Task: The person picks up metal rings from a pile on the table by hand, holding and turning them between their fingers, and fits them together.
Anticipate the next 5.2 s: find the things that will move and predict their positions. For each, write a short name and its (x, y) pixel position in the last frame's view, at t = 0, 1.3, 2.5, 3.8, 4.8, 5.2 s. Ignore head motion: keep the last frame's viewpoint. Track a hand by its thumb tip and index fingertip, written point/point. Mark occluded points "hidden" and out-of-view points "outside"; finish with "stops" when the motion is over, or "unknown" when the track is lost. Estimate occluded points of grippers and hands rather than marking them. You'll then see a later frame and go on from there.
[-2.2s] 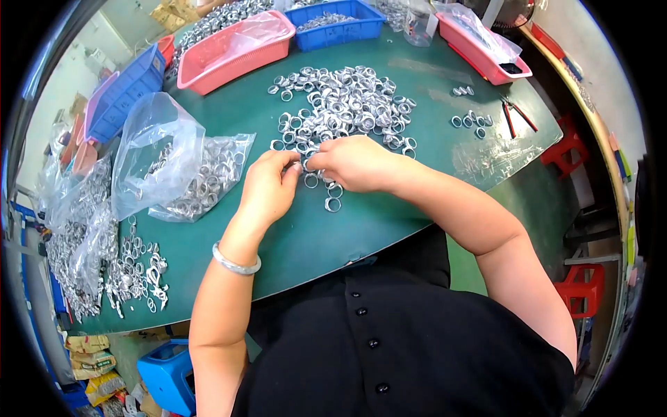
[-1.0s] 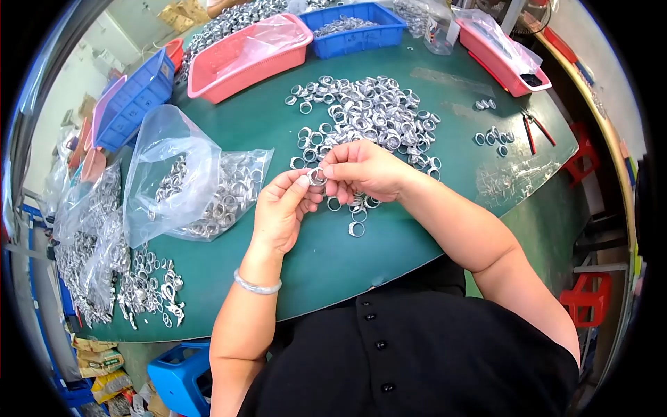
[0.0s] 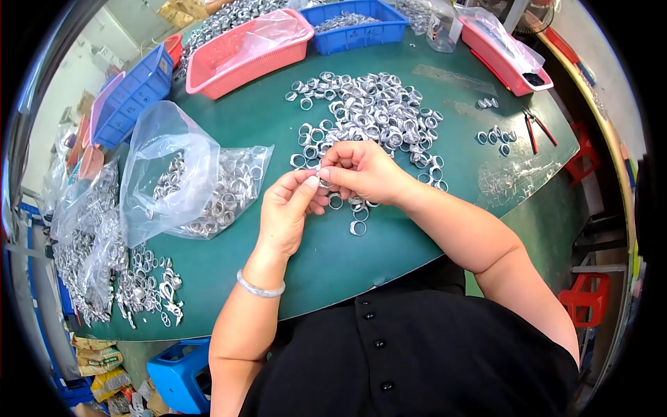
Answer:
left hand: (313, 179)/(320, 175) (310, 179)/(315, 174) (312, 185)/(312, 172) (306, 181)/(310, 165) (312, 187)/(304, 157) (310, 185)/(304, 157)

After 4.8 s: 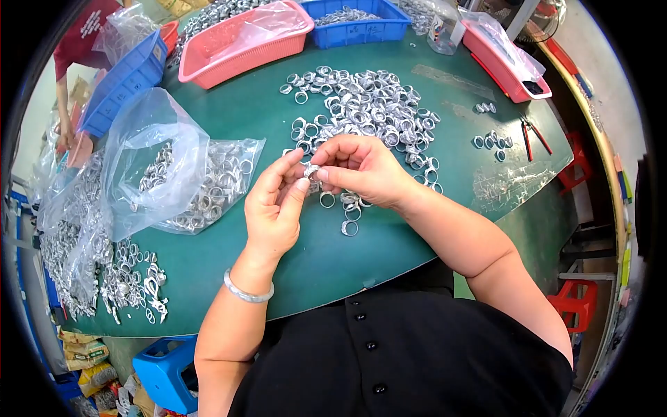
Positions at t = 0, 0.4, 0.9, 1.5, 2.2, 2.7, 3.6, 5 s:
left hand: (305, 184)/(298, 153) (304, 182)/(298, 152) (303, 182)/(299, 153) (303, 183)/(299, 156) (304, 182)/(305, 162) (307, 183)/(305, 158) (304, 180)/(298, 148) (317, 187)/(309, 162)
right hand: (323, 173)/(317, 165) (322, 173)/(315, 163) (322, 176)/(315, 166) (320, 179)/(313, 169) (321, 178)/(313, 157) (324, 178)/(312, 155) (322, 178)/(312, 139) (325, 166)/(313, 149)

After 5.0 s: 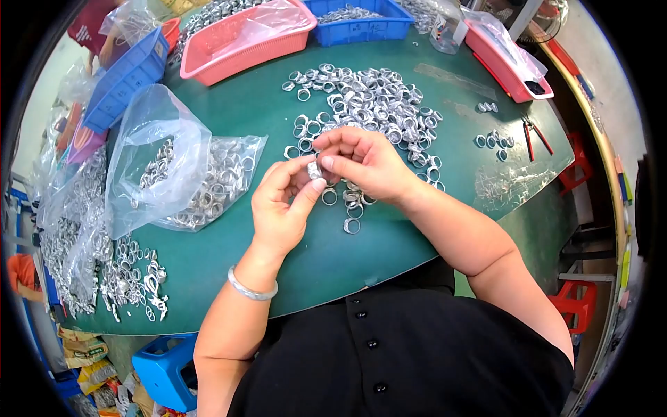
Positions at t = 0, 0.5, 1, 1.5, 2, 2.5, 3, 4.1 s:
silver metal ring: (315, 170) (276, 183) hidden hidden hidden hidden (279, 196) (289, 200)
silver metal ring: hidden (312, 182) (311, 185) (309, 184) (309, 177) (311, 171) (292, 166) (309, 171)
silver metal ring: hidden hidden hidden hidden (313, 177) (317, 171) (325, 152) hidden
left hand: (320, 184)/(312, 159) (298, 176)/(297, 167) (301, 184)/(299, 181) (303, 185)/(309, 183) (301, 174)/(306, 179) (309, 173)/(313, 182) (281, 162)/(290, 170) (293, 165)/(306, 177)
right hand: (328, 163)/(316, 146) (332, 182)/(325, 174) (330, 186)/(320, 177) (324, 193)/(306, 173) (321, 184)/(314, 169) (324, 180)/(317, 164) (332, 155)/(321, 144) (323, 170)/(322, 175)

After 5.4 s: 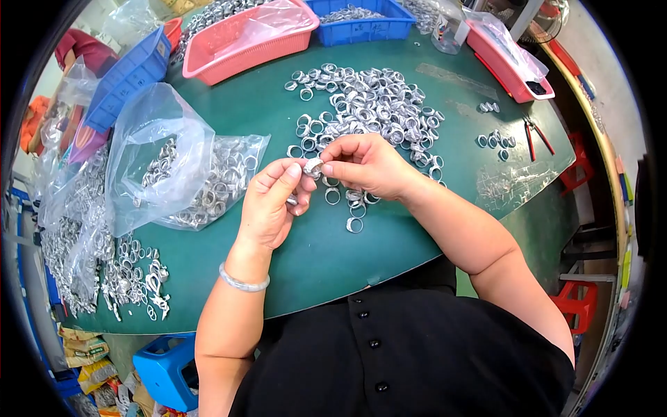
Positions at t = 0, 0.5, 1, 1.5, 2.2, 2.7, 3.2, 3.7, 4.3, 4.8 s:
silver metal ring: (313, 167) (315, 169) (315, 167) (296, 171) hidden hidden (295, 198) stops
silver metal ring: hidden hidden hidden (356, 165) (330, 163) (313, 168) (313, 172) (314, 168) stops
left hand: (293, 166)/(307, 165) (305, 174)/(310, 158) (309, 177)/(308, 152) (287, 168)/(297, 159) (323, 184)/(318, 170) (309, 172)/(312, 169) (298, 166)/(311, 174) (301, 167)/(312, 173) (303, 168)/(312, 169) (294, 165)/(308, 161)
right hand: (327, 170)/(323, 168) (329, 175)/(320, 163) (330, 175)/(318, 151) (338, 138)/(324, 139) (337, 147)/(317, 141) (331, 176)/(306, 150) (324, 184)/(310, 166) unknown

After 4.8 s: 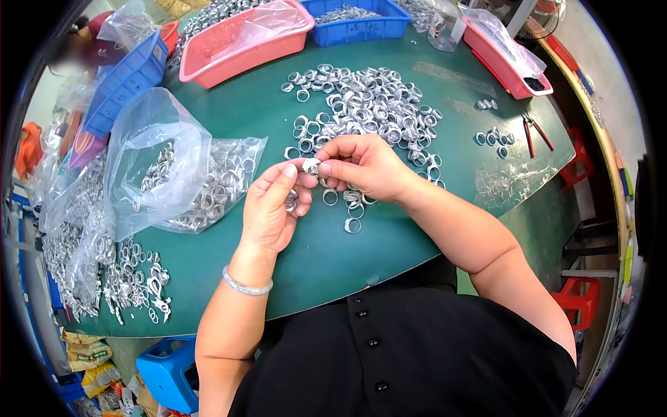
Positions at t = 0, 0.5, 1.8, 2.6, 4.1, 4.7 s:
silver metal ring: (312, 167) (313, 166) (311, 168) (312, 171) (306, 176) (312, 181)
left hand: (290, 167)/(304, 163) (289, 167)/(306, 164) (301, 175)/(304, 154) (304, 178)/(305, 158) (299, 170)/(304, 166) (308, 174)/(312, 169)

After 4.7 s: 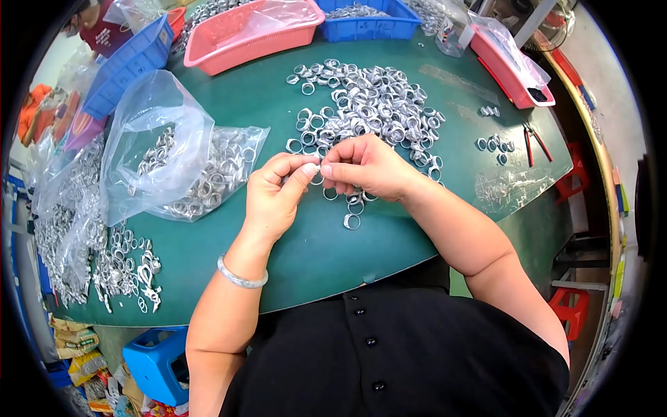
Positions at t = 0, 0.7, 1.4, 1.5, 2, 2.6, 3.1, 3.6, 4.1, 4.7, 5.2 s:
silver metal ring: hidden hidden hidden hidden hidden hidden (283, 196) (284, 197) (291, 202) (295, 202) (299, 202)
silver metal ring: (316, 173) (310, 176) (310, 171) (311, 171) (312, 170) (319, 171) (435, 120) (475, 142) (480, 146) stops
silver metal ring: hidden hidden hidden hidden hidden hidden hidden hidden (418, 151) (335, 173) (319, 163)
left hand: (311, 166)/(316, 161) (302, 162)/(312, 168) (302, 164)/(311, 156) (303, 164)/(309, 154) (305, 165)/(310, 153) (307, 165)/(313, 154) (284, 154)/(302, 151) (289, 155)/(303, 156) (300, 163)/(314, 162) (328, 179)/(330, 175) (310, 167)/(314, 165)
right hand: (324, 170)/(327, 178) (324, 179)/(315, 167) (325, 177)/(320, 166) (324, 178)/(319, 164) (326, 180)/(317, 159) (327, 184)/(321, 159) (431, 133)/(431, 113) (478, 151)/(480, 139) (428, 168)/(420, 157) (341, 170)/(335, 171) (332, 165)/(321, 152)

